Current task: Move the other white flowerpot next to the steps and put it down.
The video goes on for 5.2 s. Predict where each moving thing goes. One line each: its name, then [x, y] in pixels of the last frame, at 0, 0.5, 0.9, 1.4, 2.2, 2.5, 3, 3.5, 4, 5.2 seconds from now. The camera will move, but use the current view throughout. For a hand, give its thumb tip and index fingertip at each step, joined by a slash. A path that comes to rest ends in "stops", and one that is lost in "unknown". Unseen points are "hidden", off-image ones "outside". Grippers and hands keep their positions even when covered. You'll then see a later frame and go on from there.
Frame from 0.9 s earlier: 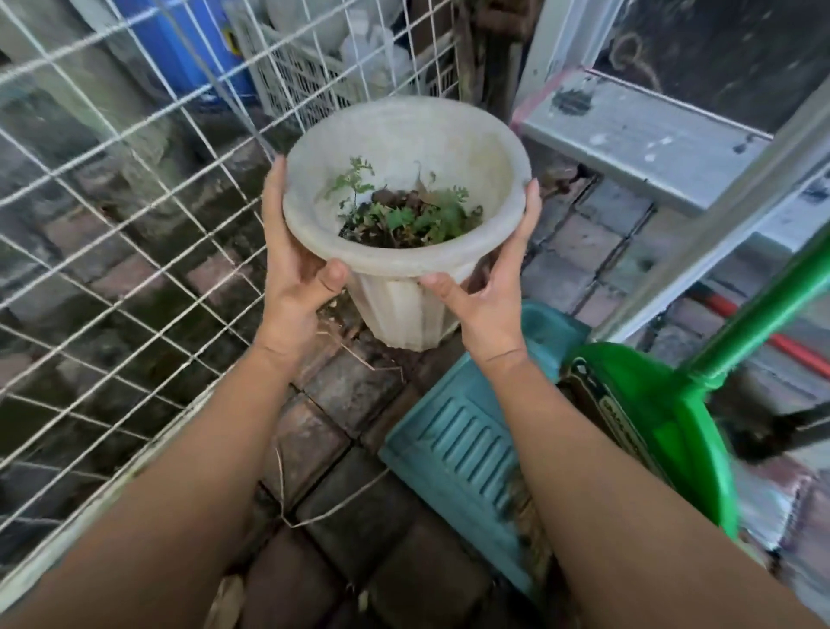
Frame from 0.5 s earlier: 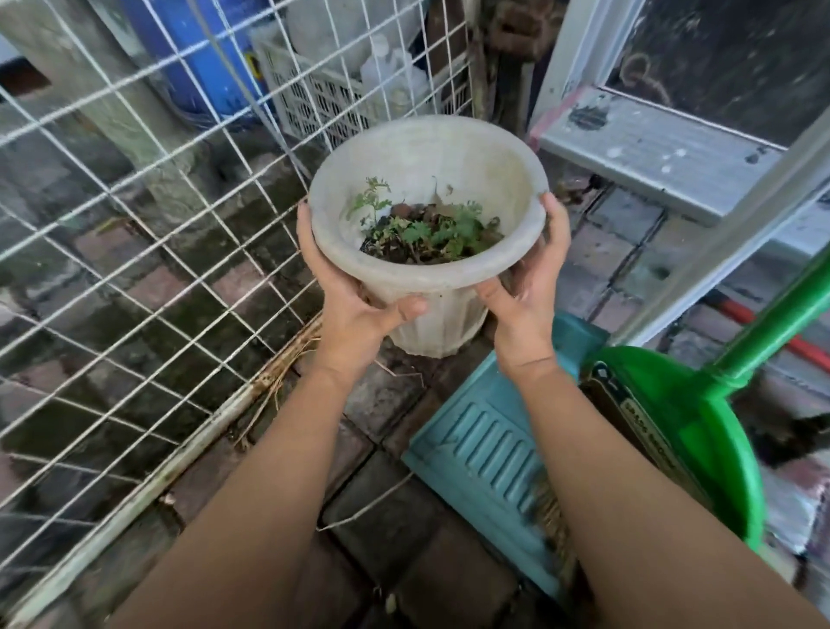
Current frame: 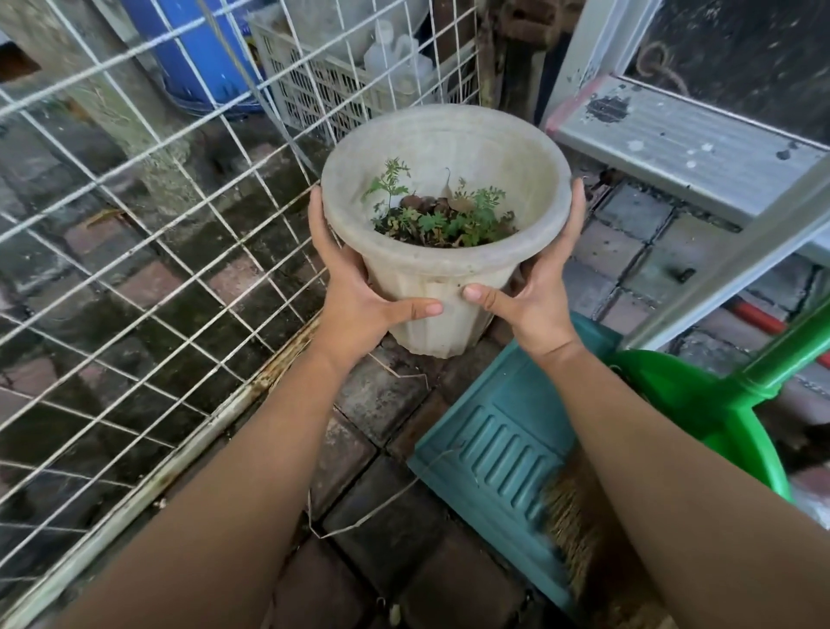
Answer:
white flowerpot with small green plant: [445, 226] [430, 188] outside hidden hidden hidden hidden hidden hidden hidden
left hand: [441, 297]/[323, 183] [427, 269]/[286, 152] outside unknown
right hand: [457, 285]/[566, 184] [444, 246]/[565, 126] unknown

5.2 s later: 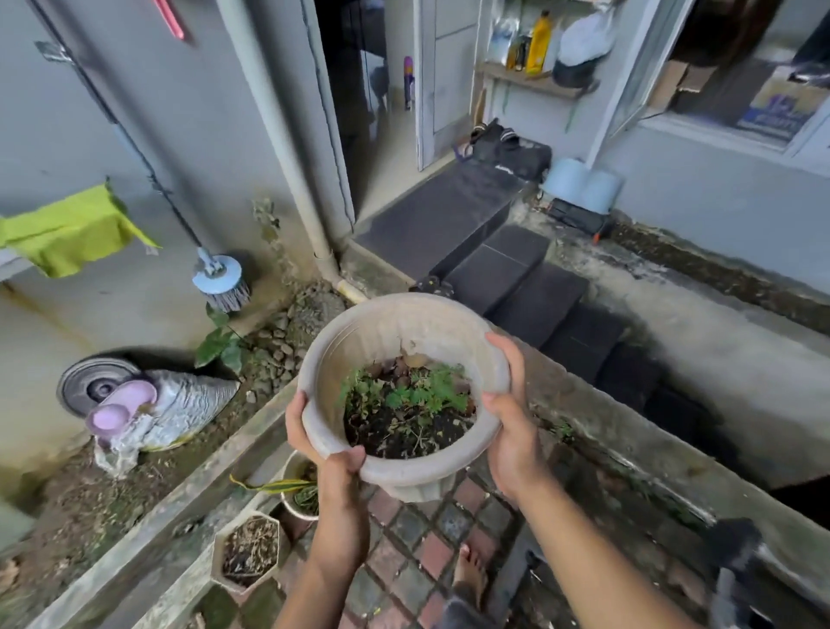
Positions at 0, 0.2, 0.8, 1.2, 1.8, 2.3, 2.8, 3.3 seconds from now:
white flowerpot with small green plant: [405, 396] [412, 341] [389, 397] [387, 407] stops
left hand: [363, 453]/[355, 414] [378, 373]/[349, 326] [373, 422]/[354, 399] [373, 437]/[359, 408] [370, 425]/[351, 399] [369, 426]/[352, 400] [368, 427]/[356, 400] [365, 426]/[346, 408]
right hand: [479, 395]/[483, 334] [462, 352]/[467, 311] [416, 403]/[413, 378] [411, 417]/[411, 389] [408, 411]/[414, 385] [414, 409]/[418, 383] [412, 404]/[412, 379] [412, 400]/[408, 375]

